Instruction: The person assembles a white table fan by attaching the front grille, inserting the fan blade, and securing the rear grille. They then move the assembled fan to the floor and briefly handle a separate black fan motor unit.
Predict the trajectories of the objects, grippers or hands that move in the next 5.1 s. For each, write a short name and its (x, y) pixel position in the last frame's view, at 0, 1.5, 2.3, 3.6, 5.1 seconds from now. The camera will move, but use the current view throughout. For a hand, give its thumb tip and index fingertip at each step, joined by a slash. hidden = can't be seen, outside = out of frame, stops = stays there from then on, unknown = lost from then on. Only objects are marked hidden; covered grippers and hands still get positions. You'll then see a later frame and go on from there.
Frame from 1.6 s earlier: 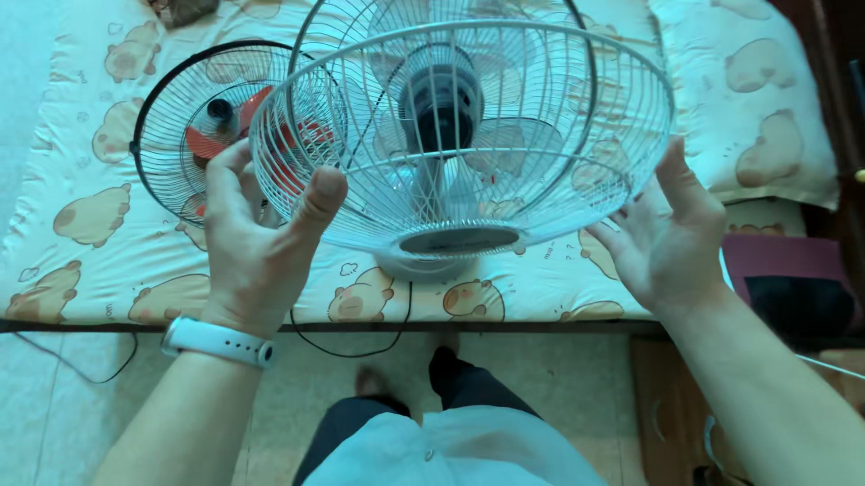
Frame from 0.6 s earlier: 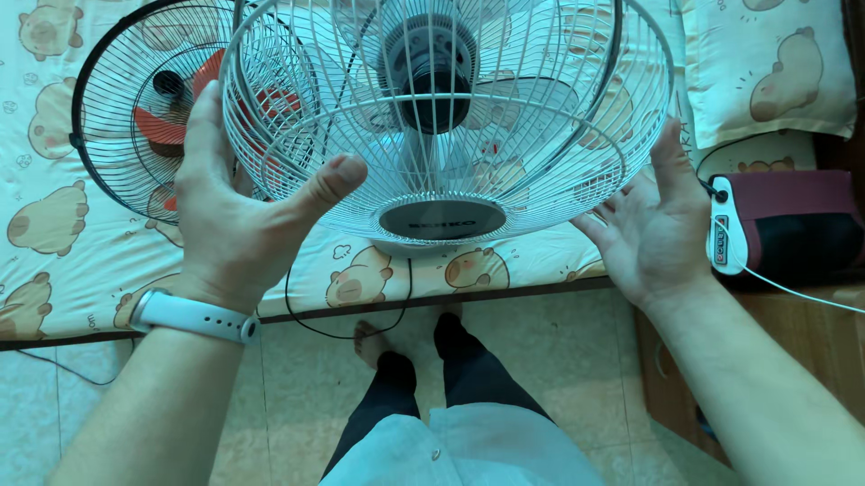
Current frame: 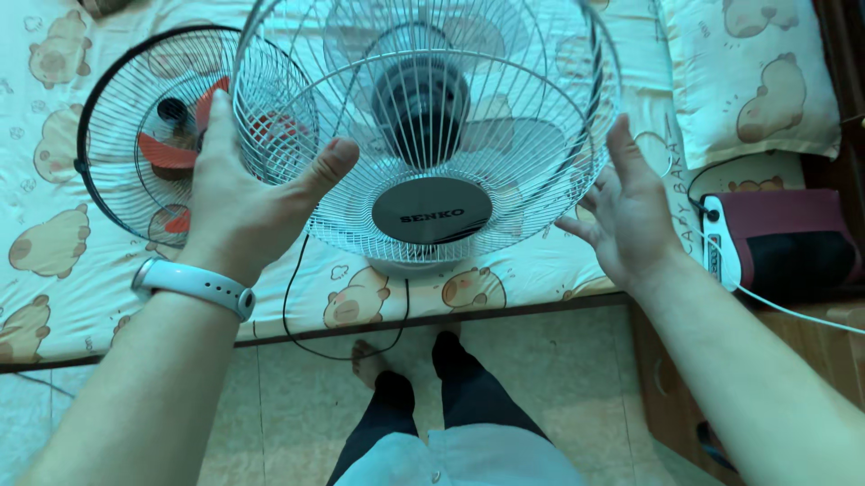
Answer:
white wire front fan grille with SENKO badge: (427, 128) (420, 131) (438, 127) (433, 139) (396, 126)
left hand: (355, 152)/(219, 91) (321, 195)/(220, 91) (389, 104)/outside (493, 90)/outside (285, 202)/(241, 131)
right hand: (628, 119)/(573, 128) (564, 189)/(571, 142) (638, 72)/(601, 67) (566, 154)/(578, 119) (542, 198)/(537, 166)

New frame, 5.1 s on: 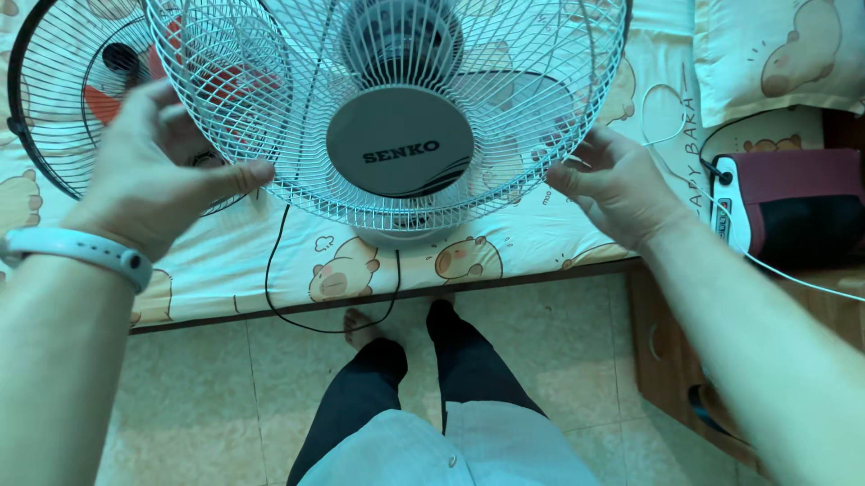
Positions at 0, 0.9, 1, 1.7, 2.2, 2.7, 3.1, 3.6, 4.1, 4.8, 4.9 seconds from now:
white wire front fan grille with SENKO badge: (392, 81) (431, 81) (435, 83) (417, 42) (417, 64) (415, 39) (422, 41) (436, 55) (473, 62) (498, 73) (500, 77)
left hand: (264, 171)/(210, 86) (315, 190)/(254, 130) (318, 189)/(258, 133) (282, 117)/(219, 52) outside outside outside outside outside outside outside
right hand: (558, 167)/(552, 131) (487, 217)/(504, 174) (486, 216)/(504, 175) (386, 67)/(405, 24) outside outside outside outside outside outside outside

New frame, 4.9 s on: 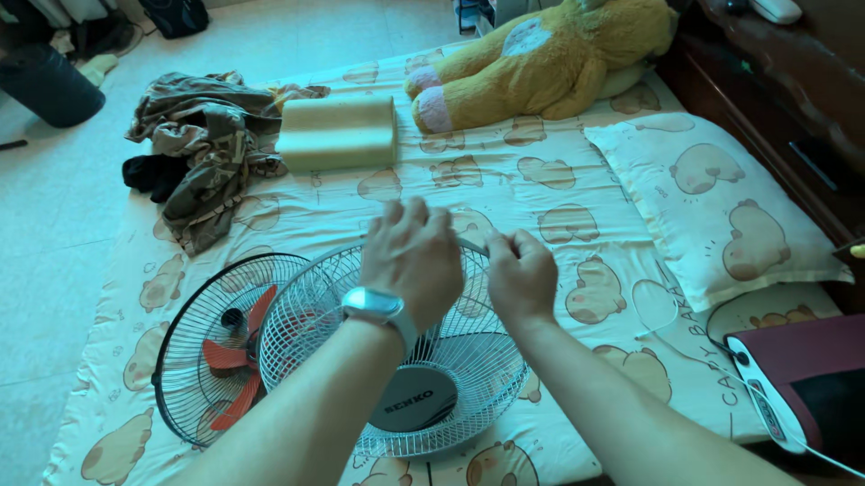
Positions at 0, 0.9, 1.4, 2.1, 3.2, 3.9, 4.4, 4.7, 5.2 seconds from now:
white wire front fan grille with SENKO badge: (399, 351) (387, 331) (390, 328) (385, 316) (369, 327) (374, 334) (360, 340) (370, 326) (379, 336)
left hand: (454, 234)/(443, 225) (519, 248)/(493, 233) (551, 290)/(523, 272) (336, 227)/(325, 227) (193, 338)/(224, 351) (196, 373)/(241, 370) (217, 415)/(263, 412) (255, 429)/(300, 414) (268, 444)/(298, 417)
right hand: (494, 233)/(492, 256) (544, 258)/(522, 274) (555, 295)/(537, 303) (543, 302)/(529, 308) (195, 305)/(232, 297) (194, 333)/(222, 308) (171, 340)/(196, 320) (200, 408)/(230, 365) (201, 402)/(216, 372)

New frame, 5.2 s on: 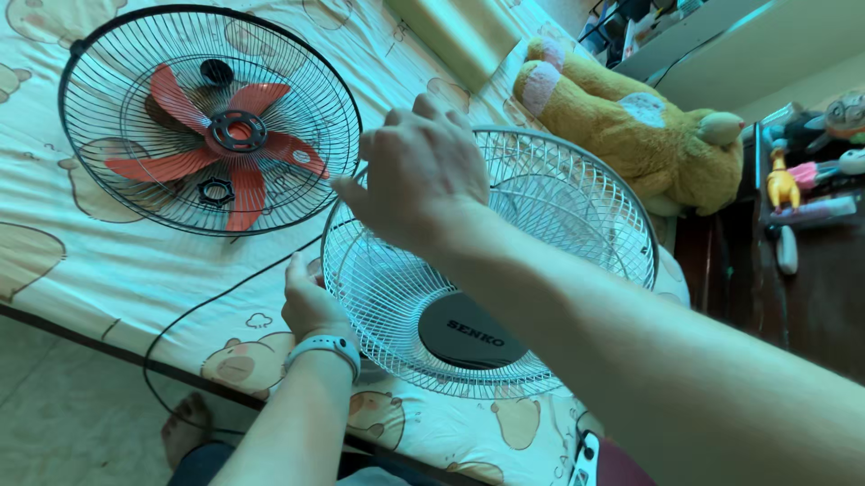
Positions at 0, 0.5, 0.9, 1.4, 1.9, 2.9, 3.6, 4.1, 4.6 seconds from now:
white wire front fan grille with SENKO badge: (484, 267) (521, 256) (551, 258) (546, 264) (558, 258) (555, 276) (679, 298) stops
left hand: (293, 258)/(329, 256) (298, 251)/(338, 245) (319, 220)/(349, 211) (324, 254)/(353, 233) (343, 252)/(366, 235) (344, 280)/(368, 256) (337, 205)/(323, 223) outside/(571, 14) outside/(843, 62)
right hand: (334, 186)/(366, 170) (675, 254)/(654, 257) (609, 318)/(593, 304) (587, 340)/(567, 316) (570, 349)/(542, 315) (545, 356)/(515, 311) (551, 382)/(519, 371) (532, 469)/(519, 475) (718, 385)/(699, 389)

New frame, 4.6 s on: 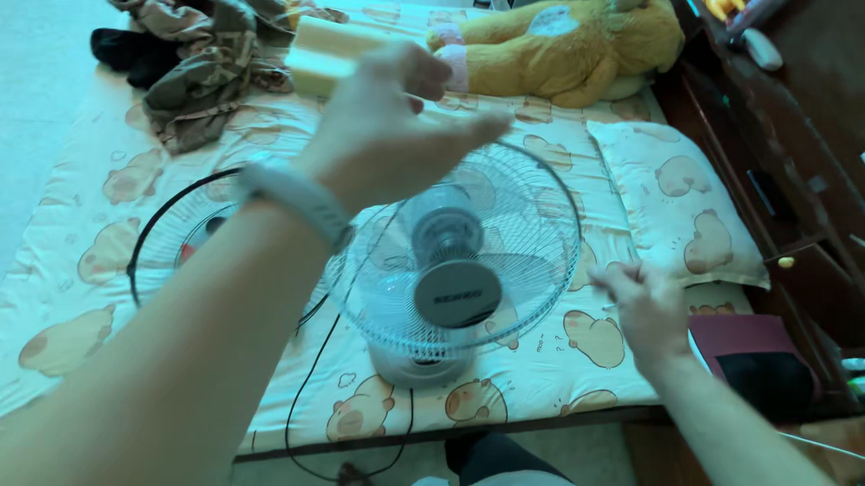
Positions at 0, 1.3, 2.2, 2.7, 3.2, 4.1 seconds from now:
white wire front fan grille with SENKO badge: (454, 250) (565, 263) hidden hidden hidden hidden
white table fan: (446, 246) (505, 244) outside hidden hidden outside
left hand: (493, 124)/(438, 77) (512, 332)/(471, 250) outside unknown
right hand: (598, 268)/(599, 275) (471, 229)/(474, 212) outside unknown

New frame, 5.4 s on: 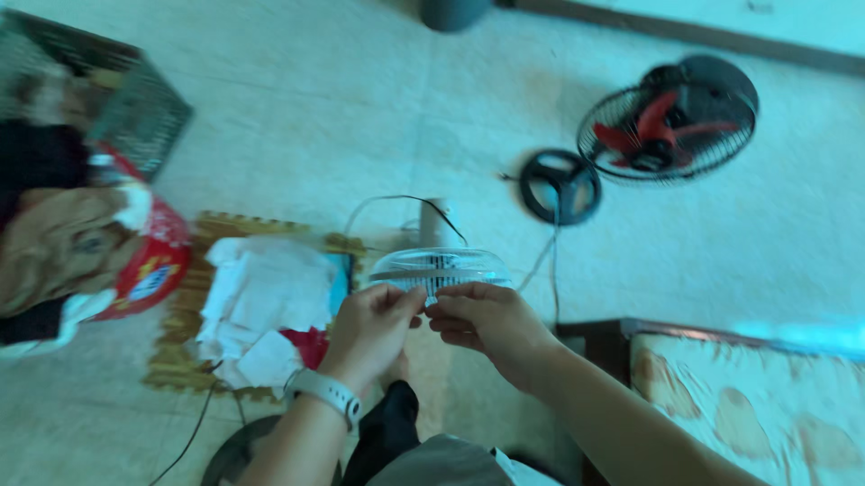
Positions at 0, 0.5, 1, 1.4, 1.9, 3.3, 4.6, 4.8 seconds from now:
black fan motor on round-base stand: (243, 456) (243, 456) (243, 456) (189, 402) (219, 390) (428, 336) (457, 260) (460, 266)
left hand: (418, 295)/(416, 312) (297, 466)/(297, 448) outside (88, 481)/(152, 445) (121, 463)/(175, 443) (407, 354)/(403, 352) (449, 247)/(435, 224) (450, 262)/(436, 233)
right hand: (447, 298)/(437, 300) (314, 447)/(308, 426) outside outside/(227, 412) (177, 472)/(233, 431) (432, 393)/(455, 376) (468, 254)/(485, 245) (468, 264)/(484, 253)

